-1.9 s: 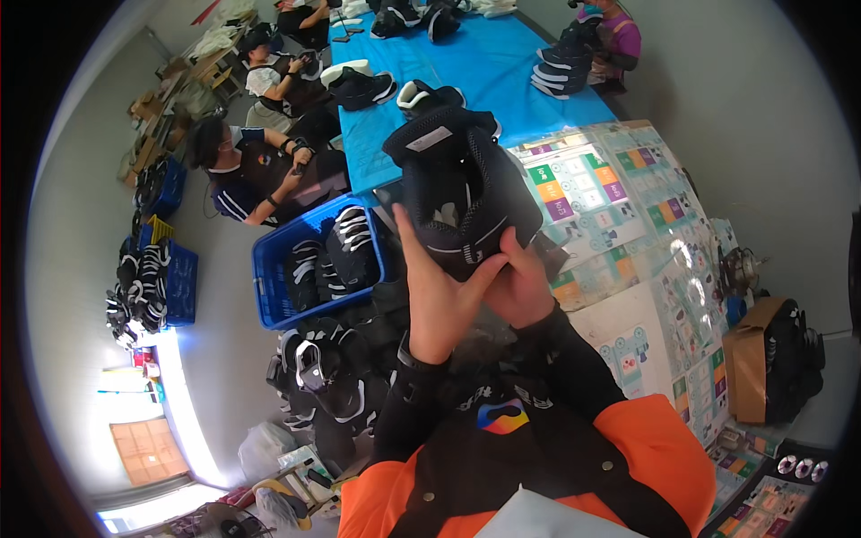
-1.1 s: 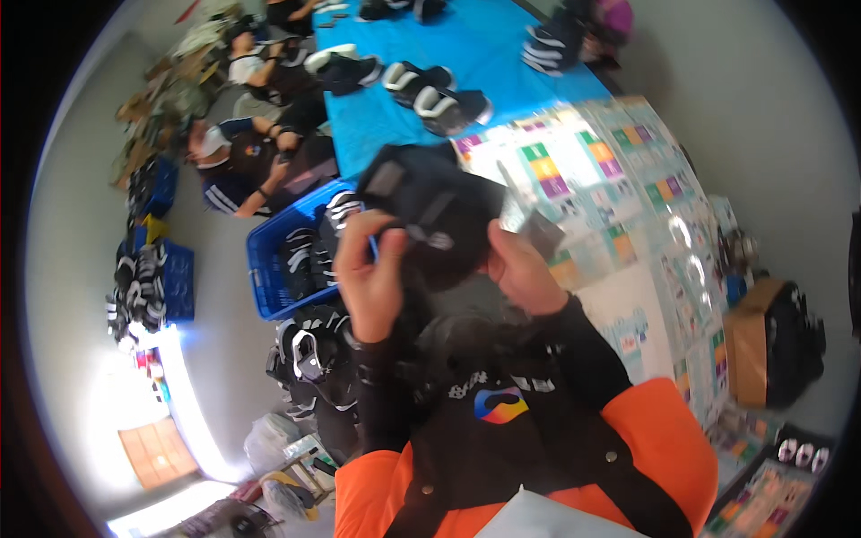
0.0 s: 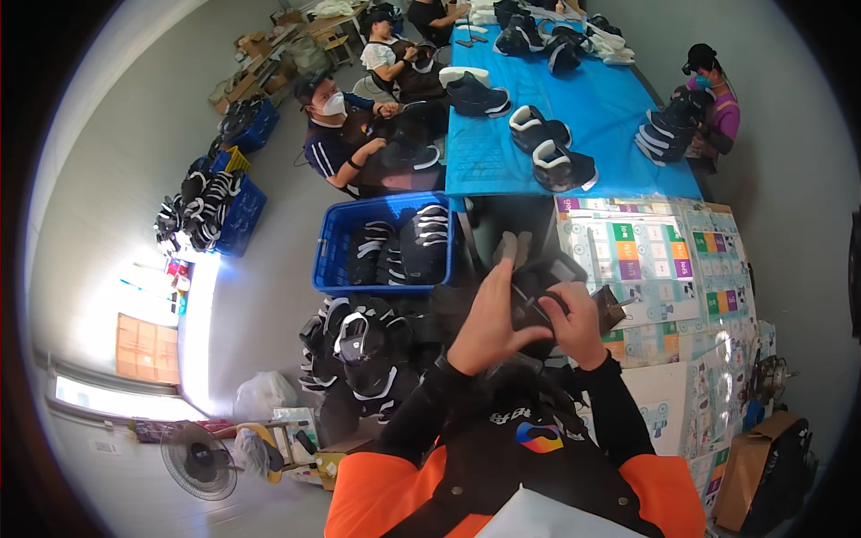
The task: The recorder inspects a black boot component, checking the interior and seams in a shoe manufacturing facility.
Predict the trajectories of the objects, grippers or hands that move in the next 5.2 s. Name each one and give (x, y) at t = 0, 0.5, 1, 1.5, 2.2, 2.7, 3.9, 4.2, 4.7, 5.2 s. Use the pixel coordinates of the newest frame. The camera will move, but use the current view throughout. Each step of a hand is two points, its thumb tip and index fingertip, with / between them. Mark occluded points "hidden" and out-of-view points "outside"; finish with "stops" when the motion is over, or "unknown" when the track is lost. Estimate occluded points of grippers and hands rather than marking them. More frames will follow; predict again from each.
black boot upper with gray toe edge: (541, 296) (526, 308) (503, 284) (557, 264) (538, 262) (542, 285) (519, 286) (493, 283) (480, 277) (471, 292)
left hand: (543, 320)/(515, 258) (528, 340)/(516, 291) (490, 304)/(479, 279) (518, 293)/(520, 276) (530, 307)/(509, 273) (524, 311)/(520, 281) (518, 291)/(526, 255) (445, 289)/(409, 294) (476, 308)/(473, 278) (470, 327)/(465, 299)
right hand: (539, 300)/(545, 296) (517, 281)/(543, 267) (530, 302)/(541, 300) (558, 296)/(551, 274) (567, 297)/(556, 271) (566, 294)/(553, 264) (542, 325)/(565, 264) (545, 342)/(572, 265) (541, 319)/(541, 293) (532, 326)/(522, 312)

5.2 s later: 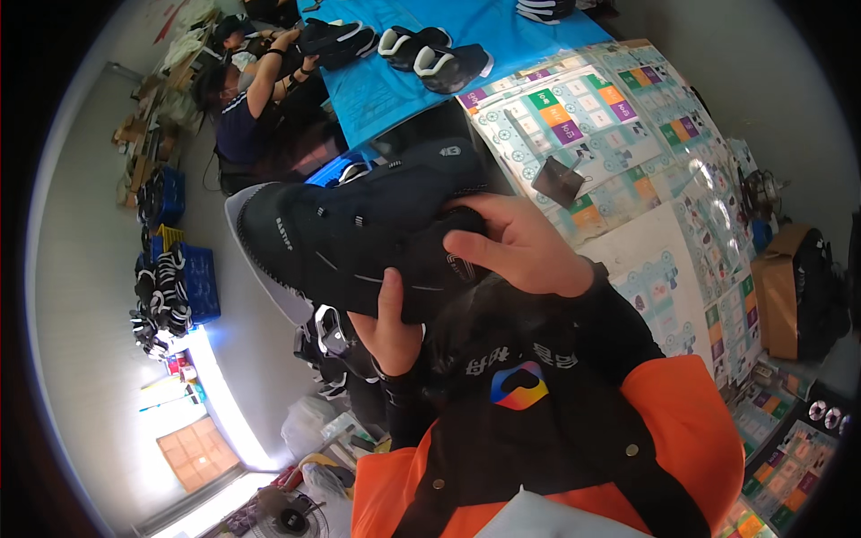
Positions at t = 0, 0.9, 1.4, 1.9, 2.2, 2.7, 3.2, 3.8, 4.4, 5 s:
black boot upper with gray toe edge: (366, 235) (397, 221) (434, 212) (456, 201) (448, 188) (384, 116) (364, 105) (309, 118) (284, 107) (284, 107)
left hand: (393, 272)/(373, 245) (412, 241)/(405, 211) (451, 224)/(451, 203) (444, 222)/(422, 214) (436, 221)/(413, 202) (379, 169)/(359, 161) (347, 193)/(342, 187) (345, 178)/(347, 175) (445, 67)/(439, 63) (447, 50)/(441, 50)
right hand: (442, 240)/(428, 229) (447, 222)/(482, 224) (485, 249)/(498, 220) (483, 228)/(482, 208) (455, 207)/(457, 198) (344, 117)/(349, 108) (322, 107)/(325, 99) (294, 102)/(294, 84) (490, 138)/(496, 137) (505, 165)/(509, 163)

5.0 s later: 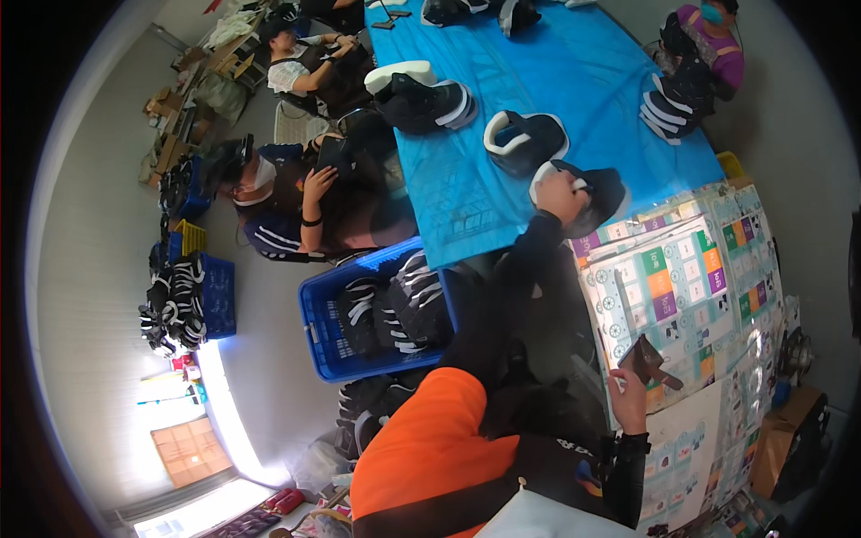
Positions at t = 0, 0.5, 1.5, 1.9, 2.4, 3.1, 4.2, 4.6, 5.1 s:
black boot upper with white foam collar: (581, 196) (579, 342) (583, 426) (577, 423) (567, 424) (558, 415) (547, 413) stops
left hand: (582, 188)/(573, 182) (522, 382)/(537, 361) (528, 488)/(534, 482) (510, 487)/(517, 480) (508, 481)/(511, 476) (500, 467)/(504, 463) (491, 462)/(492, 458) (487, 458)/(487, 456) (490, 454)/(489, 452)
right hand: (612, 375)/(615, 369) (660, 398)/(661, 387) (663, 439)/(662, 430) (654, 440)/(653, 431) (645, 438)/(644, 430) (636, 443)/(637, 434) (624, 444)/(625, 434) stops

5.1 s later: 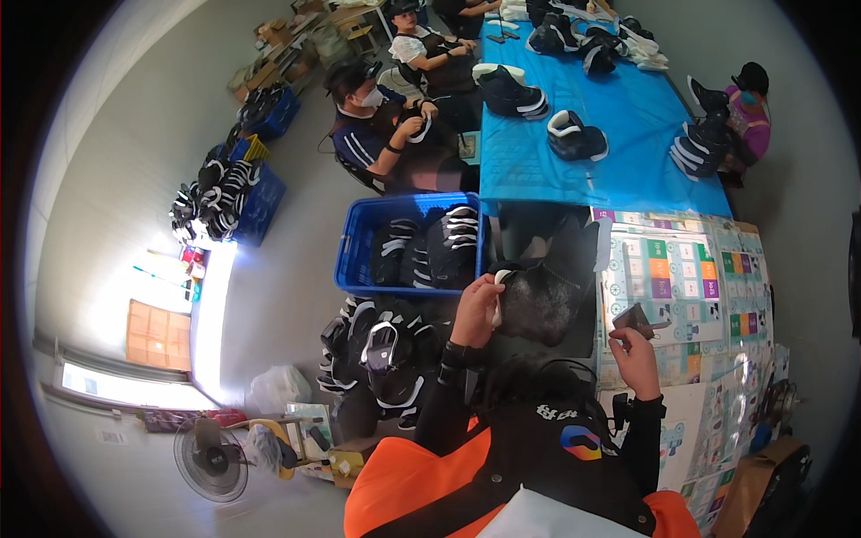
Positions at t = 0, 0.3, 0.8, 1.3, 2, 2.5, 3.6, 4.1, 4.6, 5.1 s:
black boot upper with white foam collar: (549, 289) (549, 291) (547, 257) (617, 282) (613, 279) (616, 279) (648, 284) (655, 296) (653, 300) (641, 303)
left hand: (500, 283)/(500, 280) (504, 284)/(505, 281) (493, 255)/(514, 251) (534, 278)/(546, 256) (535, 274)/(533, 253) (610, 273)/(591, 265) (543, 227)/(556, 231) (578, 283)/(581, 283) (592, 292)/(586, 288) (625, 300)/(620, 288)
right hand: (613, 338)/(615, 333) (614, 340)/(617, 336) (617, 318)/(621, 309) (663, 293)/(657, 279) (625, 305)/(629, 297) (607, 308)/(617, 308) (702, 317)/(704, 309) (700, 319)/(701, 315) (706, 321)/(702, 322) (686, 308)/(689, 304)

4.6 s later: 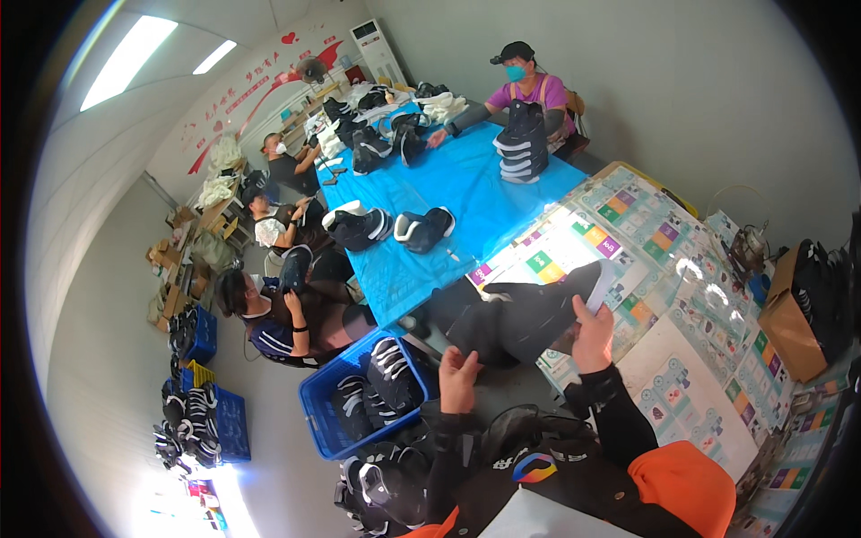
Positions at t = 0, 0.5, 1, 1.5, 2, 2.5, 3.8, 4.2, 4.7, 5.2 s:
black boot upper with white foam collar: (522, 317) (511, 328) (449, 360) (426, 374) (412, 388) (418, 393) (424, 391) (440, 384) (470, 348) (469, 333)
left hand: (474, 348)/(468, 350) (480, 342)/(467, 338) (448, 331)/(436, 332) (397, 353)/(390, 356) (387, 361)/(381, 367) (391, 367)/(385, 371) (392, 372)/(383, 376) (404, 373)/(392, 359) (451, 396)/(432, 373) (459, 387)/(444, 379)
right hand: (578, 293)/(578, 296) (563, 296)/(570, 287) (527, 360)/(517, 357) (531, 304)/(525, 296) (510, 355)/(505, 354) (511, 356)/(508, 354) (494, 390)/(483, 379) (491, 382)/(482, 366) (521, 339)/(510, 334) (523, 331)/(510, 325)

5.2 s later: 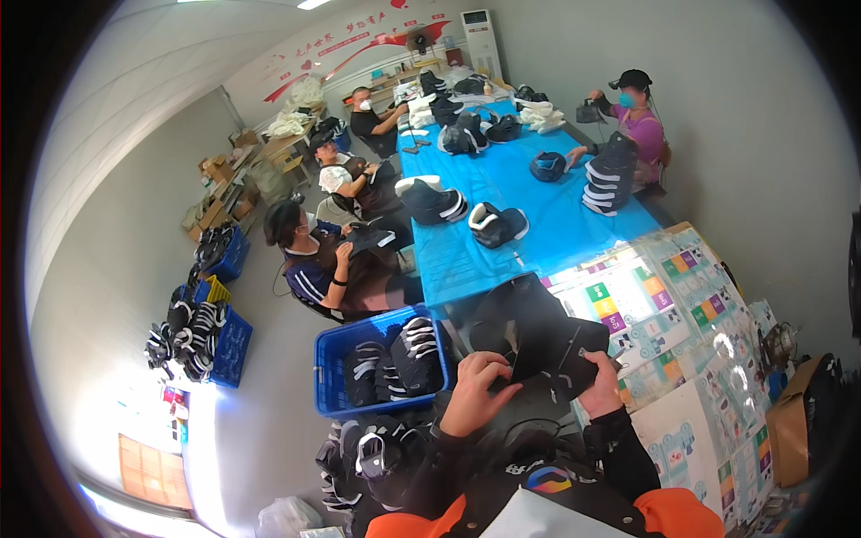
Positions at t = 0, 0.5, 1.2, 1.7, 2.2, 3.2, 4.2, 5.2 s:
black boot upper with white foam collar: (541, 336) (536, 335) (538, 328) (536, 336) (524, 378) (548, 348) (689, 365) (580, 346)
left hand: (516, 385)/(506, 373) (509, 379)/(503, 366) (521, 392)/(515, 383) (535, 411)/(541, 395) (530, 370)/(515, 363) (531, 360)/(505, 330) (610, 309)/(635, 282) (523, 356)/(537, 341)
right hand: (588, 350)/(577, 340) (589, 344)/(576, 336) (601, 345)/(583, 335) (615, 358)/(597, 336) (592, 360)/(571, 351) (596, 379)/(577, 344) (685, 412)/(689, 396) (644, 375)/(619, 341)

